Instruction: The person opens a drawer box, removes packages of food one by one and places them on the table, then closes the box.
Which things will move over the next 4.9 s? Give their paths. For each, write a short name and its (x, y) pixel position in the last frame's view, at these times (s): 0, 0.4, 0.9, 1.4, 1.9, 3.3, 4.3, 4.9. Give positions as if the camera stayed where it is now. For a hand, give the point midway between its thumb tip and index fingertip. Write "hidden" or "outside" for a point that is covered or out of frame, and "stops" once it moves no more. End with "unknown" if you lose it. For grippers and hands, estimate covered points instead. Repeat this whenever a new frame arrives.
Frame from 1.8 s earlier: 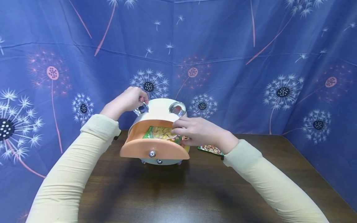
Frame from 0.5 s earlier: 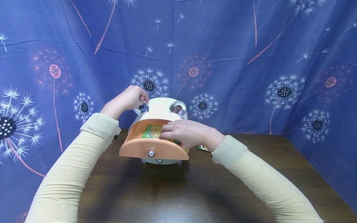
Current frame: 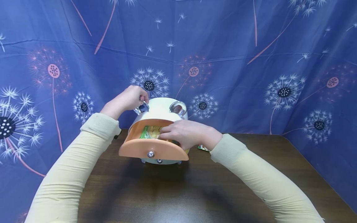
right hand: (166, 149) (166, 149) (167, 148) (168, 144) (168, 140) (163, 133) (160, 136) (163, 137)

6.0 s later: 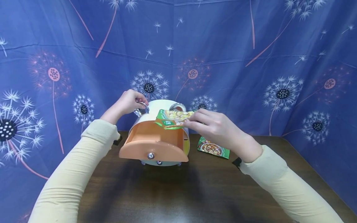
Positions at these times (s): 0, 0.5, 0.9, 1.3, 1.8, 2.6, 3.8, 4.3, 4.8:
green and yellow food packet: (175, 118) (190, 114) (199, 115) (211, 115) (221, 118) (227, 123) (236, 134) (238, 139) (240, 145)
right hand: (191, 126) (206, 122) (217, 123) (228, 123) (237, 125) (242, 131) (251, 140) (253, 144) (251, 149)

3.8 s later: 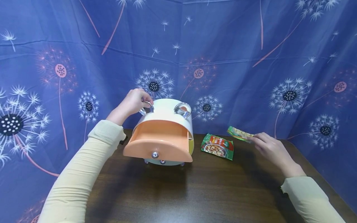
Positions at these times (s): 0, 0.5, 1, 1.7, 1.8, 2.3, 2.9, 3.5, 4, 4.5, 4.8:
green and yellow food packet: (242, 135) (242, 139) (242, 145) (241, 147) (242, 147) (242, 148) (241, 149) (239, 148) (238, 148) (240, 151) (240, 151)
right hand: (257, 142) (258, 146) (256, 151) (258, 155) (258, 155) (259, 157) (258, 158) (255, 156) (253, 154) (247, 150) (241, 145)

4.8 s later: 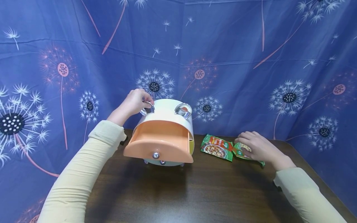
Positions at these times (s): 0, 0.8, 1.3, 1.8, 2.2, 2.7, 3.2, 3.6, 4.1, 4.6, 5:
right hand: (242, 147) (233, 141) (229, 140) (224, 140) (217, 141) (205, 147) (192, 155) (182, 165) (170, 170) (159, 169) (156, 169)

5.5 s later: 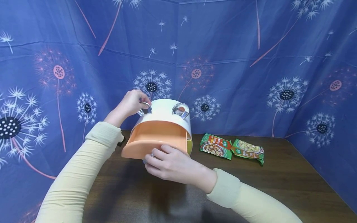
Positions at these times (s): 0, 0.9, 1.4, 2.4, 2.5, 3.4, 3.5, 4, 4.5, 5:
orange drawer: (155, 149) (157, 145) (158, 141) (160, 136) (160, 135) (161, 131) stops
right hand: (150, 164) (155, 157) (155, 152) (156, 144) (157, 143) (158, 139) (158, 139) (159, 137) stops

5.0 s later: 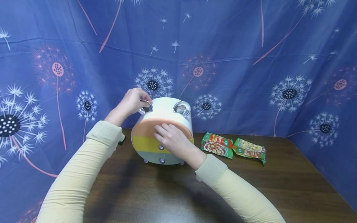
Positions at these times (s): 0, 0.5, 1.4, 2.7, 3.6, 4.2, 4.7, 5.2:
yellow drawer: (160, 146) (160, 146) (160, 146) (162, 146) (163, 147) (162, 150) (162, 152) (161, 155)
right hand: (159, 135) (161, 135) (159, 149) (161, 151) (161, 154) (160, 156) (159, 159) (159, 163)

